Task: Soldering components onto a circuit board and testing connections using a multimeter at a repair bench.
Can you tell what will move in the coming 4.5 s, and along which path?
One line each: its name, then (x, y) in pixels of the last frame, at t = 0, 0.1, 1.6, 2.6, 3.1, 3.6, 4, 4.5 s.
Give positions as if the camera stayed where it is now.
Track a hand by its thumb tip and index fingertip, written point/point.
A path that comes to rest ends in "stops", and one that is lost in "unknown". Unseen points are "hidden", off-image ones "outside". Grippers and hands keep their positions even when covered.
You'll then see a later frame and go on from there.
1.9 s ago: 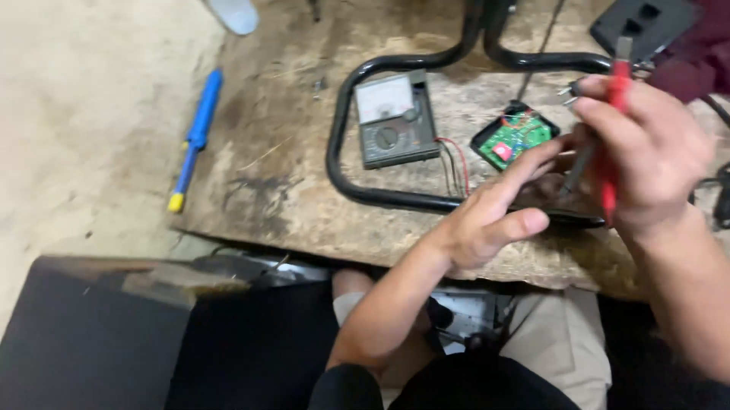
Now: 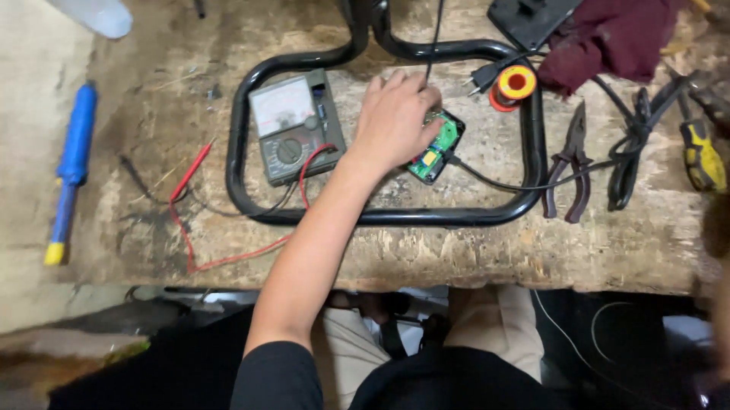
orange soldering iron: hidden hidden (568, 145) (536, 144) (528, 144) (528, 144) (529, 145) (554, 153)
left hand: (445, 123)/(438, 101) (440, 120)/(438, 96) (425, 99)/(427, 104) (425, 101)/(428, 105) (423, 101)/(422, 107) (423, 101)/(421, 108) (425, 101)/(422, 107) (421, 92)/(419, 99)

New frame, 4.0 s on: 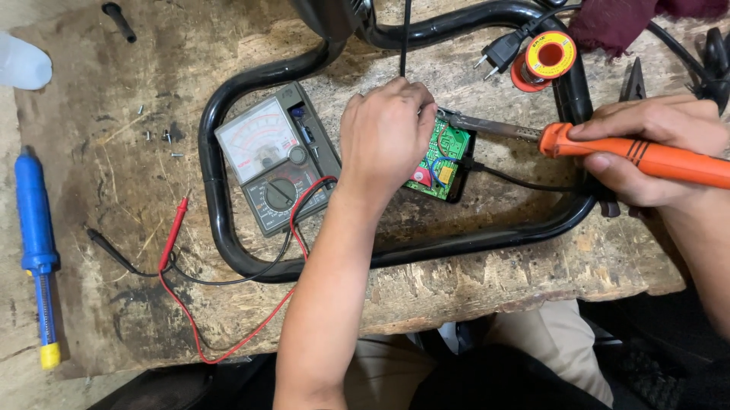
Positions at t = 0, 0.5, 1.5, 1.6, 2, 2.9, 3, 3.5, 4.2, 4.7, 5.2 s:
orange soldering iron: (579, 141) (612, 142) (603, 71) (609, 64) (571, 104) (674, 50) (690, 19) (587, 24) (597, 38) (558, 57) (573, 57)
red and yellow solder spool: (545, 59) (545, 59) (545, 59) (545, 59) (545, 59) (545, 59) (545, 59) (540, 57) (527, 117) (523, 109) (514, 114)
left hand: (429, 102)/(425, 107) (424, 94)/(421, 100) (494, 122)/(488, 120) (493, 122)/(490, 118) (499, 128)/(498, 123) (483, 117)/(481, 110) (477, 108)/(478, 95) (463, 100)/(459, 97) (490, 128)/(490, 117) (493, 132)/(488, 124) (495, 134)/(486, 121)
right hand: (585, 153)/(581, 126) (641, 154)/(626, 129) (568, 105)/(595, 79) (557, 100)/(593, 69) (519, 130)/(550, 111) (599, 90)/(647, 60) (607, 71)/(658, 31) (564, 83)/(569, 20) (547, 101)/(570, 34) (550, 138)/(536, 67) (538, 142)/(554, 69)

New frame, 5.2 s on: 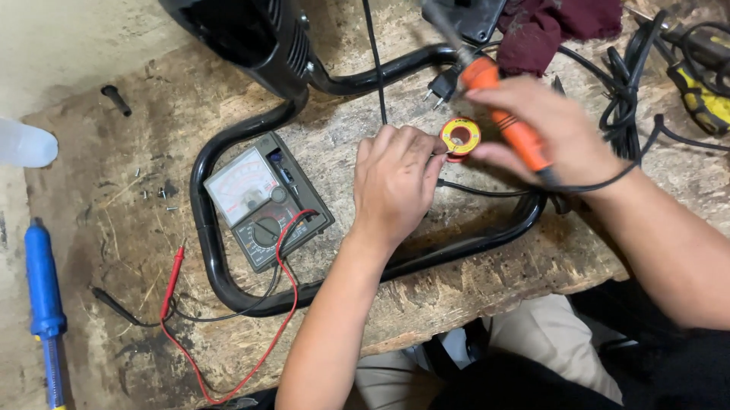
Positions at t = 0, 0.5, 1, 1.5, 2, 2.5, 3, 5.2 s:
orange soldering iron: (490, 89) (633, 124) (618, 153) (612, 156) (614, 154) (614, 156) (612, 156) hidden
left hand: (444, 156)/(436, 147) (444, 155)/(438, 146) (440, 155)/(433, 146) (441, 153)/(434, 145) (440, 154)/(434, 143) (442, 156)/(437, 148) (442, 156)/(436, 145) (399, 126)/(390, 126)
right hand: (479, 158)/(478, 100) (684, 137)/(649, 112) (677, 153)/(633, 137) (667, 154)/(626, 136) (667, 158)/(633, 138) (663, 158)/(622, 139) (662, 159)/(625, 140) unknown

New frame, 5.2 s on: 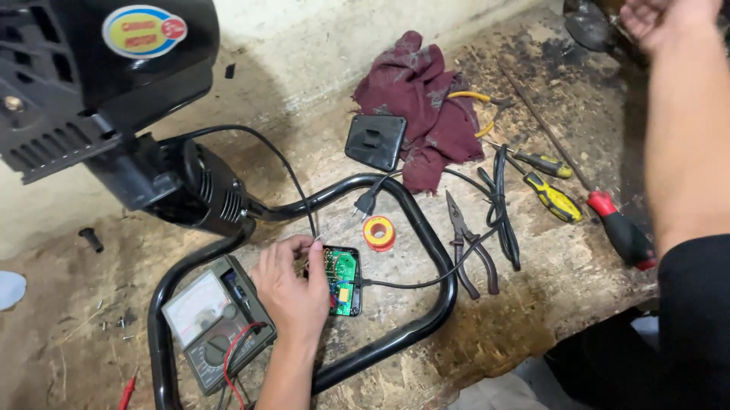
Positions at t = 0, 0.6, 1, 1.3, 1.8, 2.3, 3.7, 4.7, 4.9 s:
orange soldering iron: hidden hidden outside outside outside (727, 5) hidden hidden hidden
yellow-handled wire cutters: (481, 112) (481, 112) (481, 112) (481, 112) (481, 112) (481, 112) (471, 118) (283, 282) (280, 286)
left hand: (316, 245)/(311, 245) (319, 248)/(314, 250) (321, 252)/(316, 248) (325, 252)/(319, 249) (321, 253)/(318, 251) (323, 255)/(319, 252) (311, 254)/(311, 248) (299, 247)/(294, 243) (296, 248)/(291, 244)

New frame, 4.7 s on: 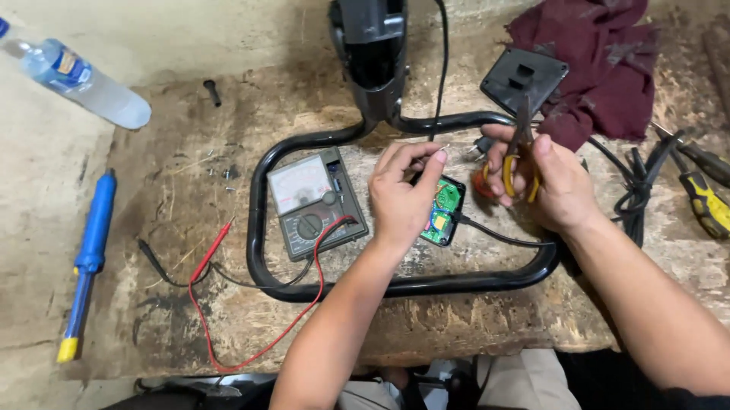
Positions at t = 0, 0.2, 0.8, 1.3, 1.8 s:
yellow-handled wire cutters: (521, 154) (498, 162) (487, 177) stops
right hand: (536, 135)/(489, 126) (516, 148)/(479, 142) (475, 179)/(481, 181) (480, 182)/(494, 187) (479, 181)/(508, 192)

